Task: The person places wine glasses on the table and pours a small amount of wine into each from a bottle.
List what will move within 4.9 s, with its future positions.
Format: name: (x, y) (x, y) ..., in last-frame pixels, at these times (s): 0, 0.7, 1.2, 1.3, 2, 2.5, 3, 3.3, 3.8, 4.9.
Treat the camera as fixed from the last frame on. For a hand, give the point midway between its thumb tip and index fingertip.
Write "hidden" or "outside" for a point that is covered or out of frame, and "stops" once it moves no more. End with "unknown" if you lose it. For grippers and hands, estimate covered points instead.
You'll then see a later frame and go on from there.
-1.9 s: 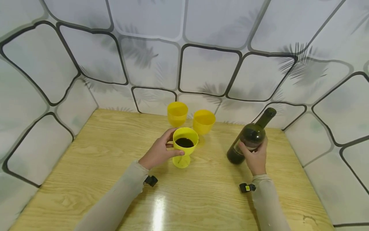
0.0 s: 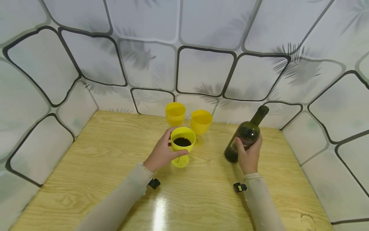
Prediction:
lemon-yellow plastic goblet: (182, 145) (168, 140) (156, 133) (155, 131) (149, 119) (146, 115) stops
left hand: (184, 139) (170, 133) (156, 125) (155, 124) (147, 113) (143, 109) (141, 108) (141, 109) (139, 115) (195, 127)

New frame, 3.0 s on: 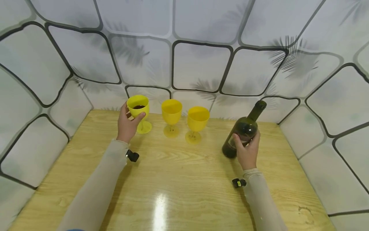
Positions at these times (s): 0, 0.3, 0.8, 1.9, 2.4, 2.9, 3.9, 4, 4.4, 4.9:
golden-yellow plastic goblet: (197, 123) (197, 123) (197, 123) (197, 123) (197, 122) (197, 125) (180, 138) stops
left hand: (137, 106) (137, 108) (134, 113) (192, 124) (196, 120) (197, 123) (179, 135) (178, 135) (176, 136) (180, 134)

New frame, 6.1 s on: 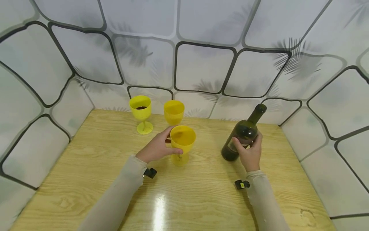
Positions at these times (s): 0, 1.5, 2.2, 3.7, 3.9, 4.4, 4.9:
dark green wine bottle: (243, 134) (223, 142) (222, 145) (224, 142) (225, 142) (226, 141) (229, 139)
right hand: (242, 133) (221, 142) (215, 145) (219, 143) (220, 144) (223, 144) (225, 142)

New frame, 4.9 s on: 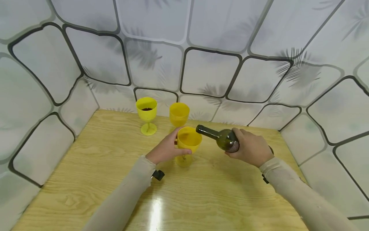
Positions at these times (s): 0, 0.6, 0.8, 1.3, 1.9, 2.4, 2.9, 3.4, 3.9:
right hand: (229, 145) (228, 139) (229, 138) (230, 135) (231, 132) stops

